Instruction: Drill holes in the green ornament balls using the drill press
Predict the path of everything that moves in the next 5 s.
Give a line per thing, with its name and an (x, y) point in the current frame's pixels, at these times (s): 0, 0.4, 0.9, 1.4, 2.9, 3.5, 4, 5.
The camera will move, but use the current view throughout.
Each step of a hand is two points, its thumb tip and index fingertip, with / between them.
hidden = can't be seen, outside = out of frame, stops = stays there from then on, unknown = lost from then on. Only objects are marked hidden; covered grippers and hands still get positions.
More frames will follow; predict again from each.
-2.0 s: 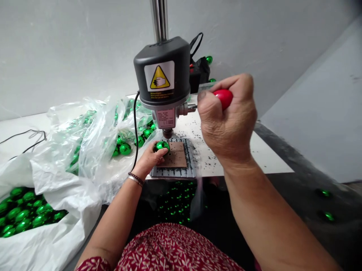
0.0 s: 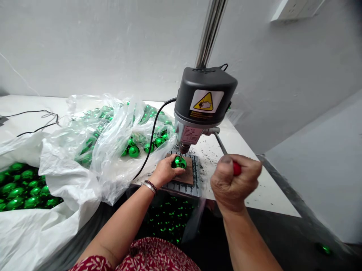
drill press lever with red knob: (235, 167) (266, 110) (265, 113) (266, 117) (261, 132) (244, 160) (235, 169) (265, 112)
green ornament ball: (134, 151) (134, 151) (134, 150) (137, 147) (179, 163) (180, 163) (179, 164) hidden
left hand: (183, 170)/(180, 157) (181, 174)/(179, 162) (136, 148)/(137, 146) (141, 148)/(138, 144) (183, 169)/(180, 157) (183, 170)/(181, 158) (184, 170)/(180, 157) (128, 149)/(131, 146)
right hand: (226, 156)/(226, 160) (242, 101)/(248, 110) (242, 104)/(245, 111) (243, 107)/(244, 112) (243, 121)/(245, 127) (232, 148)/(233, 152) (226, 157)/(227, 158) (245, 103)/(250, 113)

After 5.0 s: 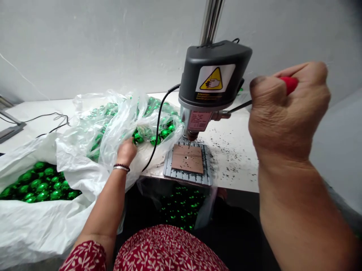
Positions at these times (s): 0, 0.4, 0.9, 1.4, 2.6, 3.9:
drill press lever with red knob: (287, 85) (289, 86) (279, 92) (280, 92) (282, 98) (255, 146)
green ornament ball: hidden (132, 141) (138, 141) (172, 153) (187, 153) (187, 153)
left hand: (135, 144)/(137, 141) (133, 147)/(131, 141) (144, 143)/(137, 137) (170, 150)/(168, 145) (192, 159)/(189, 145) (192, 161)/(187, 147)
right hand: (262, 78)/(268, 90) (265, 75)/(263, 88) (257, 79)/(260, 89) (252, 83)/(263, 91) (256, 87)/(262, 93) (241, 136)/(243, 140)

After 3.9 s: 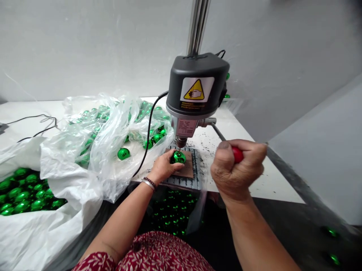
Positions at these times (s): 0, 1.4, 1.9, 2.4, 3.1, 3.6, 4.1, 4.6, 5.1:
drill press lever with red knob: (236, 154) (261, 99) (259, 101) (257, 102) (258, 104) (255, 121) (251, 130) (246, 141) (239, 150)
green ornament ball: (123, 154) (126, 153) (148, 152) (172, 155) (181, 157) (181, 159) stops
left hand: (183, 165)/(178, 151) (128, 158)/(126, 147) (143, 150)/(149, 144) (175, 156)/(171, 150) (181, 159)/(180, 154) (183, 163)/(180, 156) stops
right hand: (224, 143)/(225, 147) (240, 94)/(241, 96) (238, 94)/(239, 100) (231, 95)/(242, 99) (233, 94)/(247, 102) (235, 111)/(242, 115) (230, 120)/(238, 124) (231, 131)/(234, 133) (224, 143)/(225, 146)

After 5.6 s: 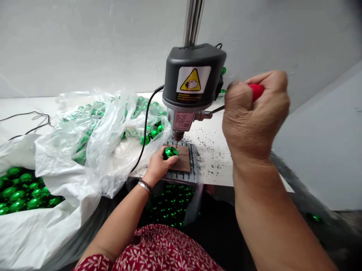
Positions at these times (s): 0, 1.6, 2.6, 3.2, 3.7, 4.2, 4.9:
drill press lever with red knob: (255, 92) (253, 100) (252, 105) (251, 106) (250, 106) (251, 106) (250, 110)
green ornament ball: hidden hidden hidden hidden (129, 139) (161, 161) (166, 160)
clear plastic bag of green ornaments: (109, 132) (109, 132) (110, 117) (106, 134) stops
left hand: (176, 158)/(173, 152) (138, 155)/(141, 151) (115, 102)/(122, 104) (123, 143)/(119, 142) (128, 139)/(130, 131) (162, 162)/(161, 152) (169, 170)/(164, 150)
right hand: (235, 81)/(240, 92) (233, 95)/(234, 95) (224, 99)/(238, 105) unknown

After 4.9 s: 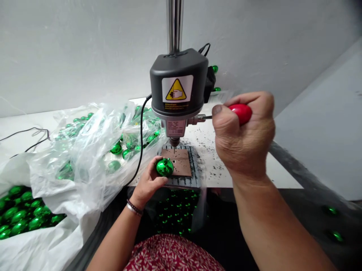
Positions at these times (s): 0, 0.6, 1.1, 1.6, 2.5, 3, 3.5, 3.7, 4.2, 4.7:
drill press lever with red knob: (239, 114) (237, 113) (237, 113) (237, 112) (239, 113) (236, 132) (232, 142) (225, 153) (241, 82) (240, 85)
green ornament ball: (165, 168) (165, 161) (170, 158) (169, 155) (174, 158) (175, 158) (175, 158) (175, 158) (170, 166) hidden
left hand: (168, 178)/(162, 157) (169, 162)/(165, 154) (174, 161)/(172, 152) (172, 157)/(170, 149) (178, 164)/(173, 148) (179, 165)/(177, 152) (179, 166)/(176, 152) (180, 165)/(178, 155) (174, 175)/(173, 160) (125, 149)/(128, 145)
right hand: (216, 104)/(227, 108) (218, 103)/(224, 108) (218, 102)/(223, 108) (220, 99)/(222, 107) (219, 106)/(225, 109) (216, 122)/(225, 125) (215, 133)/(221, 136) (210, 144)/(215, 147) (219, 75)/(226, 85) (218, 83)/(225, 88)

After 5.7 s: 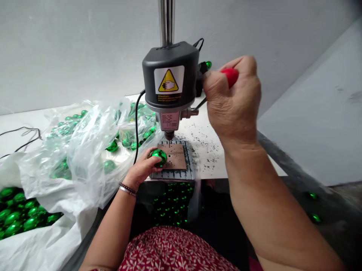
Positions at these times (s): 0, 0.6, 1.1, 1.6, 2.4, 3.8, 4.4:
drill press lever with red knob: (228, 77) (229, 77) (228, 77) (229, 77) (231, 103) (229, 75) (229, 77)
green ornament ball: (158, 158) (163, 151) (166, 151) (165, 150) (171, 154) (168, 156) hidden
left hand: (161, 158)/(158, 149) (169, 156)/(161, 145) (170, 155)/(164, 144) (170, 155)/(166, 145) (173, 159)/(169, 146) (171, 161)/(169, 151) (132, 151)/(132, 147)
right hand: (202, 75)/(219, 80) (203, 74)/(221, 78) (204, 72)/(223, 77) (203, 74)/(222, 78) (214, 98)/(220, 103) (212, 71)/(216, 82) (213, 69)/(213, 79)

